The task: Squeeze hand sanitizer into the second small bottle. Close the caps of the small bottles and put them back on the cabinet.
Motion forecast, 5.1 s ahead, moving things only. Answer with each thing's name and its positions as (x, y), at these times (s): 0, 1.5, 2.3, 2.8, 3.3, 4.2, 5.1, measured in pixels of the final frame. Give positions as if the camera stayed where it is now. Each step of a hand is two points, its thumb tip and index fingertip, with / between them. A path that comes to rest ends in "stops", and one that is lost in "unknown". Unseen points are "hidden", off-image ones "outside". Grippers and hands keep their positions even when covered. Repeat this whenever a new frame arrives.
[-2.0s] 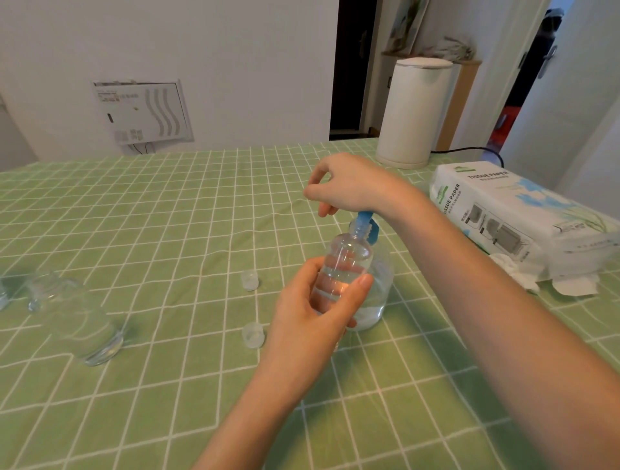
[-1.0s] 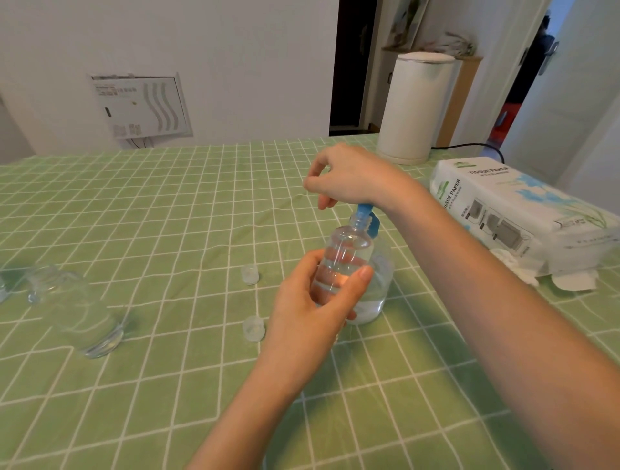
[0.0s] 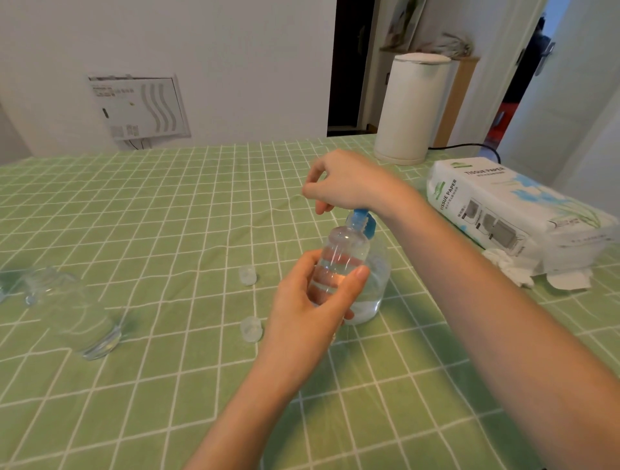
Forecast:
small clear bottle: (339, 265) (339, 266) (340, 265) (340, 262) (337, 263) (189, 385) (144, 458)
small translucent cap: (251, 329) (251, 329) (251, 329) (251, 329) (251, 329) (251, 329) (197, 348)
left hand: (370, 272)/(362, 261) (371, 272)/(361, 260) (371, 272)/(362, 261) (373, 267)/(353, 244) (370, 273)/(349, 240) (221, 403)/(218, 331) outside/(173, 388)
right hand: (304, 185)/(304, 193) (304, 186)/(305, 193) (306, 185)/(305, 192) (311, 181)/(313, 188) (315, 180)/(316, 189) (240, 287)/(238, 278) (183, 368)/(170, 330)

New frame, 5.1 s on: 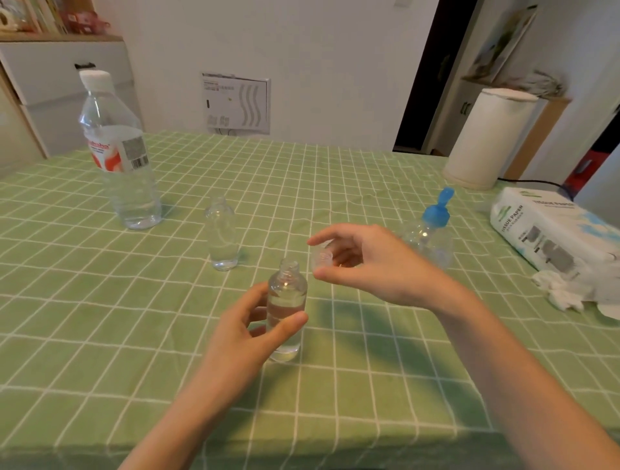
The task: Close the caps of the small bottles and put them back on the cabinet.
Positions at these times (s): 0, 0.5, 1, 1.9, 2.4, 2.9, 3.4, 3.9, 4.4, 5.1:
small clear bottle: (286, 312) (293, 318) (292, 316) (284, 301) (291, 302) (295, 307) (291, 299) (283, 256) (283, 247) (280, 249)
small translucent cap: (323, 260) (317, 264) (306, 262) (298, 254) (302, 255) (308, 260) (299, 254) (283, 220) stops
small translucent cap: (328, 243) (328, 243) (328, 243) (328, 243) (328, 243) (328, 243) (328, 243) (328, 243) (328, 243) (335, 262)
left hand: (306, 325)/(299, 283) (311, 331)/(307, 290) (309, 323)/(303, 286) (306, 310)/(303, 274) (310, 313)/(302, 273) (311, 319)/(305, 277) (311, 310)/(302, 273) (302, 263)/(292, 238) (304, 269)/(292, 244) (244, 240)/(204, 220)
right hand: (308, 272)/(302, 248) (306, 277)/(295, 250) (301, 275)/(288, 251) (294, 266)/(275, 237) (292, 265)/(290, 253) (283, 274)/(309, 266) (290, 260)/(281, 243) (317, 259)/(329, 229) (315, 249)/(335, 235) (329, 260)/(325, 257)

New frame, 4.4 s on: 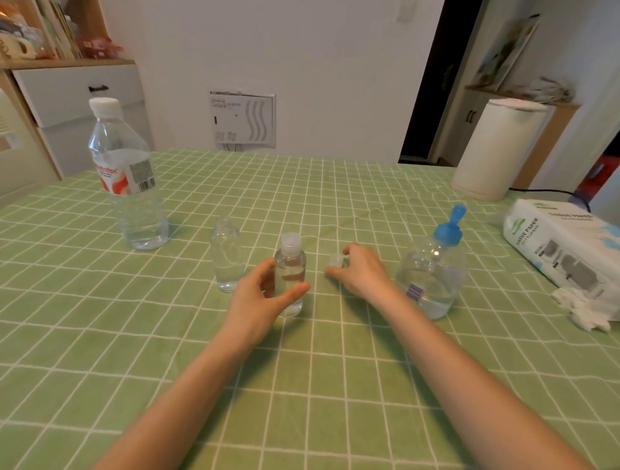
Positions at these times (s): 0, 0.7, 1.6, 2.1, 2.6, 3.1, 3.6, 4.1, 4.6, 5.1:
small clear bottle: (228, 256) (228, 256) (270, 349) (285, 350) (288, 346) (285, 345) (288, 343) (286, 341) (281, 340) (281, 342)
small translucent cap: (336, 261) (343, 282) (309, 293) (302, 292) (305, 287) (301, 286) (308, 290) (306, 287) (299, 291) (297, 288)
left hand: (312, 292)/(299, 265) (250, 261)/(210, 241) (301, 372)/(291, 336) (315, 366)/(307, 337) (315, 359)/(309, 329) (313, 359)/(308, 328) (317, 360)/(310, 331) (315, 360)/(309, 326) (308, 358)/(304, 326) (310, 356)/(303, 329)
right hand: (323, 267)/(343, 252) (337, 280)/(333, 277) (298, 307)/(290, 286) (298, 302)/(287, 276) (294, 304)/(294, 280) (288, 297)/(281, 279) (280, 302)/(303, 291) (286, 301)/(296, 281) (289, 303)/(280, 278) (280, 298)/(286, 281)

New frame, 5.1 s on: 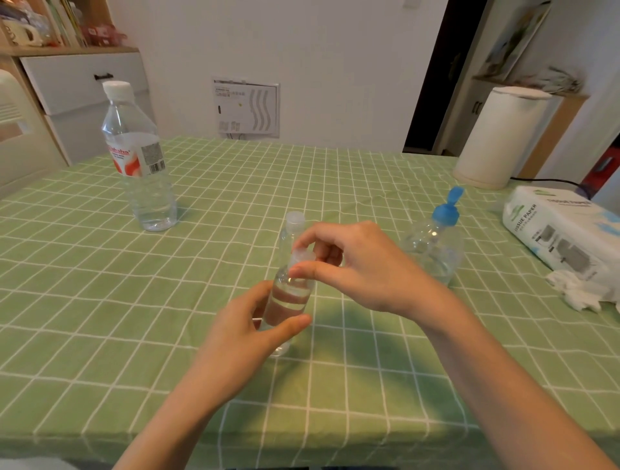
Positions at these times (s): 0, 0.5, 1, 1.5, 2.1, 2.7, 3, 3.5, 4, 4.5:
small clear bottle: (290, 244) (290, 244) (292, 258) (302, 250) (323, 202) (380, 280) (350, 283) (177, 306) outside outside
small clear bottle: (286, 306) (272, 293) (245, 281) (240, 260) (245, 205) (202, 309) (150, 337) outside hidden hidden
small translucent cap: (295, 221) (295, 221) (296, 221) (314, 213) (332, 182) (382, 243) (348, 244) (192, 255) outside outside
small translucent cap: (301, 260) (280, 244) (244, 234) (238, 217) (247, 171) (203, 262) (135, 278) outside hidden hidden
left hand: (312, 320)/(306, 299) (298, 303)/(290, 283) (266, 286)/(265, 264) (255, 259)/(261, 252) (257, 194)/(266, 203) (222, 281)/(227, 307) (166, 303)/(178, 318) outside unknown
right hand: (285, 267)/(291, 254) (285, 244)/(301, 215) (267, 258)/(281, 237) (287, 247)/(293, 238) (307, 219)/(313, 210) (350, 287)/(354, 281) (319, 291)/(323, 292) (161, 325)/(172, 312) outside outside

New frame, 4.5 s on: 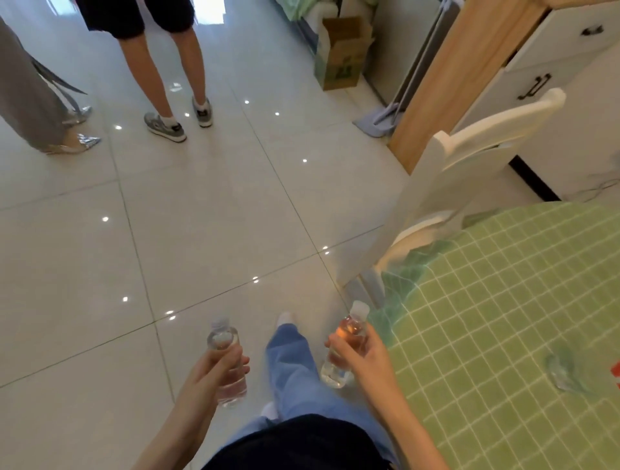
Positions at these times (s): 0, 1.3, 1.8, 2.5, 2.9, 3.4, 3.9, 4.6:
small clear bottle: (345, 351) (343, 119) (376, 78) (418, 37) (440, 26) (488, 12) outside outside
small clear bottle: (227, 364) (278, 90) (325, 45) (388, 4) outside outside outside outside
small translucent cap: (359, 310) (361, 92) (392, 57) (434, 20) (458, 11) outside outside outside
small translucent cap: (220, 324) (282, 73) (329, 32) outside outside outside outside outside
left hand: (237, 351)/(243, 349) (287, 84)/(290, 91) (332, 39)/(333, 50) (397, 2)/(396, 8) outside/(416, 3) outside outside outside
right hand: (326, 340)/(335, 332) (334, 104)/(342, 104) (369, 64)/(375, 64) (414, 24)/(419, 25) (439, 14)/(445, 13) outside outside outside

